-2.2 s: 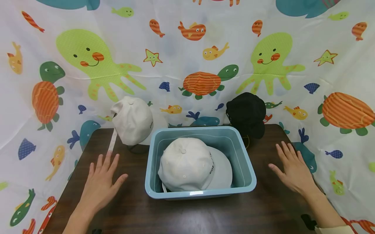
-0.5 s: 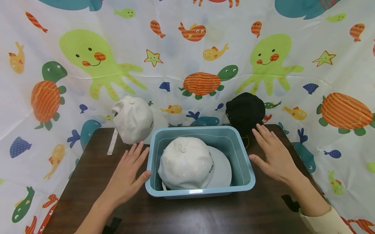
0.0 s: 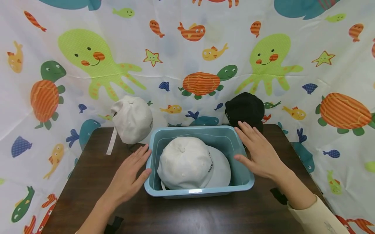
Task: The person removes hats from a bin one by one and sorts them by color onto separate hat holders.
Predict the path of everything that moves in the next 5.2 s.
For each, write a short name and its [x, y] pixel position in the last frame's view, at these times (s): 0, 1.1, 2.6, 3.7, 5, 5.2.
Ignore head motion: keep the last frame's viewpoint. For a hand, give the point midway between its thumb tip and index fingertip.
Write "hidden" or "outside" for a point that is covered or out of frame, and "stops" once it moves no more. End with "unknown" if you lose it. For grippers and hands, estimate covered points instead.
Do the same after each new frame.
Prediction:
white baseball cap: [191, 164] [191, 164] [191, 164] [192, 162] [198, 156] [199, 154]
right hand: [233, 142] [201, 150] [193, 158] [199, 150] [205, 139] [206, 136]

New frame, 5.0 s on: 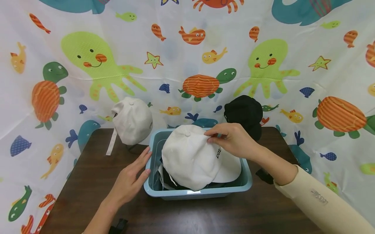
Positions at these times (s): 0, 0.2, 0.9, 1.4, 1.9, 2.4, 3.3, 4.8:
white baseball cap: [197, 157] [198, 155] [194, 136] [188, 124] [177, 113] [164, 101] [140, 95] [134, 116]
right hand: [205, 140] [205, 137] [203, 118] [195, 104] [184, 92] [172, 80] [146, 75] [136, 98]

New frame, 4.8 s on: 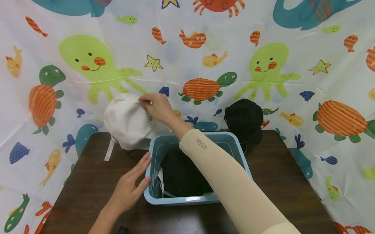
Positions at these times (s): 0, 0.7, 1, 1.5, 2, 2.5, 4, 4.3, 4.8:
right hand: [135, 102] [135, 108] [137, 108] [145, 100] [156, 100] [170, 106] [196, 149] [196, 154] [195, 161]

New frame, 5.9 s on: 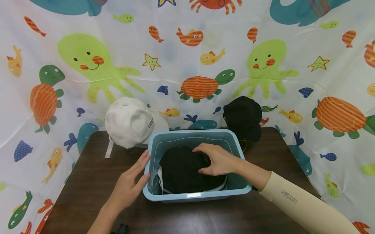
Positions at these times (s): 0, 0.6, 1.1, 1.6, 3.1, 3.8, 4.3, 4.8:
black baseball cap: [190, 170] [190, 171] [190, 172] [190, 171] [195, 163] [197, 152] [202, 143] [215, 128]
right hand: [192, 162] [192, 161] [193, 162] [195, 160] [204, 149] [209, 139] [216, 129] [228, 116]

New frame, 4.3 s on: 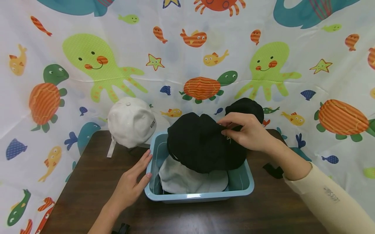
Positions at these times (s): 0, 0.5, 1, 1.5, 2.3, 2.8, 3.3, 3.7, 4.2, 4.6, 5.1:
black baseball cap: [205, 143] [217, 129] [227, 117] [240, 108] [252, 105] [251, 110] [251, 112] [250, 113] [249, 115] [247, 117] [246, 118]
right hand: [218, 130] [231, 117] [245, 105] [258, 96] [269, 93] [266, 98] [266, 101] [265, 102] [262, 103] [261, 105] [262, 108]

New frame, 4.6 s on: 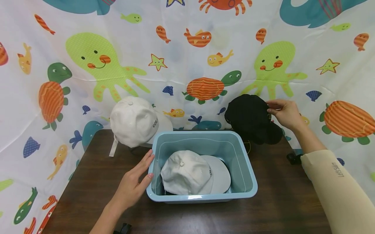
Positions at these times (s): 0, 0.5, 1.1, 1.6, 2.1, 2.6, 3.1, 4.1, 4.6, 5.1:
right hand: [265, 106] [266, 109] [268, 111] [270, 107] [270, 105] [262, 109] [252, 117] [225, 137] [214, 146] [203, 155]

